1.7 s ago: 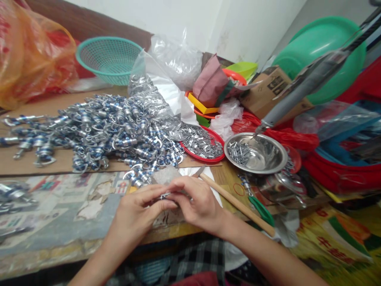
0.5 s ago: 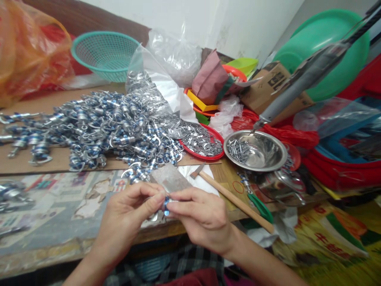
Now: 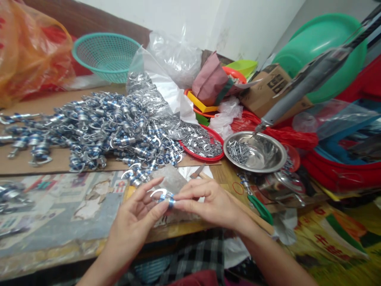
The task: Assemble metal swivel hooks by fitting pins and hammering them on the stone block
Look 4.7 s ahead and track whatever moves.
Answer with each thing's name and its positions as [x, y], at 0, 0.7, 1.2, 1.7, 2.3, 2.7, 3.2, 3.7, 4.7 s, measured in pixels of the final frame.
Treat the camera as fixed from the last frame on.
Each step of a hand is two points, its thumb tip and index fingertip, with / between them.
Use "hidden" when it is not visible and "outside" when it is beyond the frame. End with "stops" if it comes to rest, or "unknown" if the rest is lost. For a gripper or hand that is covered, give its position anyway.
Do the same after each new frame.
wooden-handled hammer: [236, 201] [236, 201] [236, 201] [236, 201] [214, 186] [208, 205] [225, 201] stops
left hand: [171, 198]/[162, 177] [169, 198]/[160, 173] [168, 198]/[159, 173] [168, 199]/[160, 174] [167, 199]/[158, 174] [168, 199]/[160, 175] [164, 200]/[168, 203] [169, 202]/[171, 190] [171, 204]/[173, 206]
right hand: [179, 193]/[175, 192] [210, 148]/[205, 147] [176, 187]/[172, 190] [187, 179]/[182, 173] [213, 201]/[201, 181] [206, 205]/[193, 185] [203, 153]/[200, 153] [193, 163]/[188, 161] [187, 216]/[173, 213]

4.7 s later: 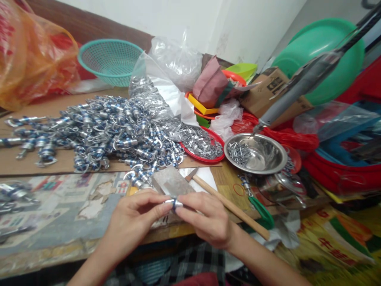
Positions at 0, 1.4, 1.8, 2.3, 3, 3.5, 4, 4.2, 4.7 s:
wooden-handled hammer: [226, 203] [226, 203] [226, 203] [226, 203] [221, 196] [212, 209] [223, 199] [226, 200] [226, 200]
left hand: [171, 205]/[173, 207] [170, 200]/[161, 176] [170, 201]/[163, 177] [168, 202]/[169, 181] [168, 204]/[172, 202] [169, 201]/[156, 189] [169, 203]/[169, 204] [171, 202]/[172, 202] [170, 201]/[173, 192]
right hand: [187, 216]/[173, 213] [206, 150]/[201, 149] [175, 188]/[169, 192] [183, 207]/[168, 208] [214, 194]/[212, 188] [221, 221]/[201, 201] [212, 185]/[207, 180] [207, 157]/[205, 155] [204, 146]/[204, 142]

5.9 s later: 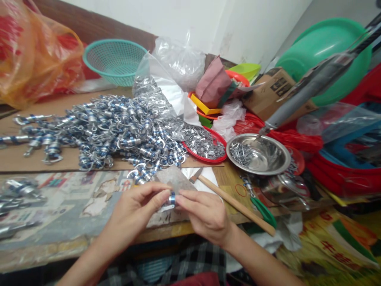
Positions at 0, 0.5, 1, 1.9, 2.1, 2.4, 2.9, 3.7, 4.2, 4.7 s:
wooden-handled hammer: [232, 201] [232, 201] [232, 201] [232, 201] [232, 201] [232, 201] [224, 188] [225, 196] stops
left hand: [172, 196]/[174, 192] [174, 202]/[168, 180] [171, 201]/[164, 180] [171, 202]/[166, 181] [171, 202]/[166, 181] [171, 202]/[166, 181] [172, 200]/[166, 177] unknown
right hand: [187, 205]/[175, 202] [206, 154]/[204, 147] [199, 154]/[195, 152] [177, 193]/[169, 198] [179, 202]/[168, 202] [195, 195]/[183, 186] [221, 193]/[215, 178] [215, 187]/[212, 176] [205, 152]/[205, 148] [207, 148]/[207, 148]

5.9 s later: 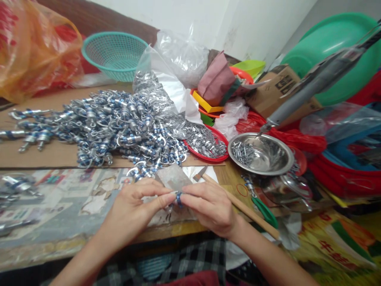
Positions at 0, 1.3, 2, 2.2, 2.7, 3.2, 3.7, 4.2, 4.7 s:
blue and silver swivel hook: [177, 198] [173, 206] [172, 205] [172, 204] [173, 206] [169, 203] [172, 204] stops
small flat metal pin: hidden hidden hidden [207, 142] [169, 192] [173, 192] [177, 193] [177, 193] [189, 180]
left hand: [174, 195]/[176, 202] [174, 196]/[164, 173] [170, 197]/[158, 179] [169, 197]/[157, 179] [170, 197]/[158, 179] stops
right hand: [190, 202]/[178, 202] [207, 155]/[203, 151] [206, 150]/[205, 151] [207, 148]/[202, 145] [176, 192]/[166, 196] [179, 205]/[169, 203] [215, 188]/[215, 180] [202, 185]/[202, 173] [190, 181]/[187, 183]

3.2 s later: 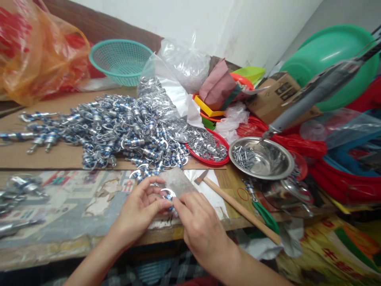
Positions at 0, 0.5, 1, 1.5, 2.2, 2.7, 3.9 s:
wooden-handled hammer: [236, 206] [233, 203] [232, 203] [235, 209] [235, 209] [228, 200] [223, 202]
blue and silver swivel hook: [171, 205] [174, 206] [175, 207] [174, 207] [172, 206] [174, 207] [179, 201]
small flat metal pin: [175, 195] [180, 195] [180, 195] [191, 183] hidden hidden hidden
left hand: [173, 200]/[164, 183] [174, 199]/[164, 182] [174, 199]/[164, 182] [173, 200]/[163, 183] [172, 200]/[163, 183] [172, 200]/[162, 183] [174, 196]/[174, 196]
right hand: [181, 208]/[171, 205] [217, 191]/[216, 183] [204, 188]/[204, 176] [192, 184]/[189, 186] [189, 210]/[171, 198] [218, 196]/[217, 189] [213, 157]/[208, 154]

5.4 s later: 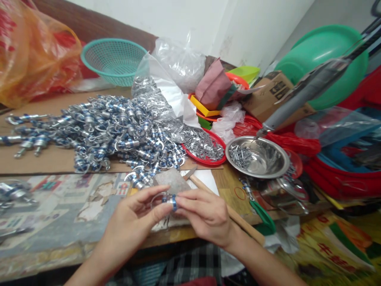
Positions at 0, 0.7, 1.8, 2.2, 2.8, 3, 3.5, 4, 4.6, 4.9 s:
wooden-handled hammer: [223, 206] [223, 206] [223, 206] [223, 206] [213, 214] [215, 206] [219, 201] stops
blue and silver swivel hook: [172, 202] [170, 207] [165, 202] [169, 208] [169, 210] [170, 209] [171, 206] [177, 205] stops
left hand: [173, 203]/[171, 191] [170, 205]/[169, 175] [167, 208]/[169, 176] [168, 209]/[168, 176] [168, 208]/[166, 174] [168, 207]/[165, 173] [168, 205]/[168, 206] [171, 204]/[175, 203] [172, 201]/[177, 202] [172, 203]/[173, 190]
right hand: [181, 211]/[171, 206] [204, 154]/[199, 148] [168, 214]/[171, 218] [196, 197]/[188, 191] [218, 214]/[201, 196] [215, 216]/[198, 197] [210, 169]/[205, 168] [206, 157]/[207, 152] [204, 154]/[203, 150] [199, 155]/[199, 147]

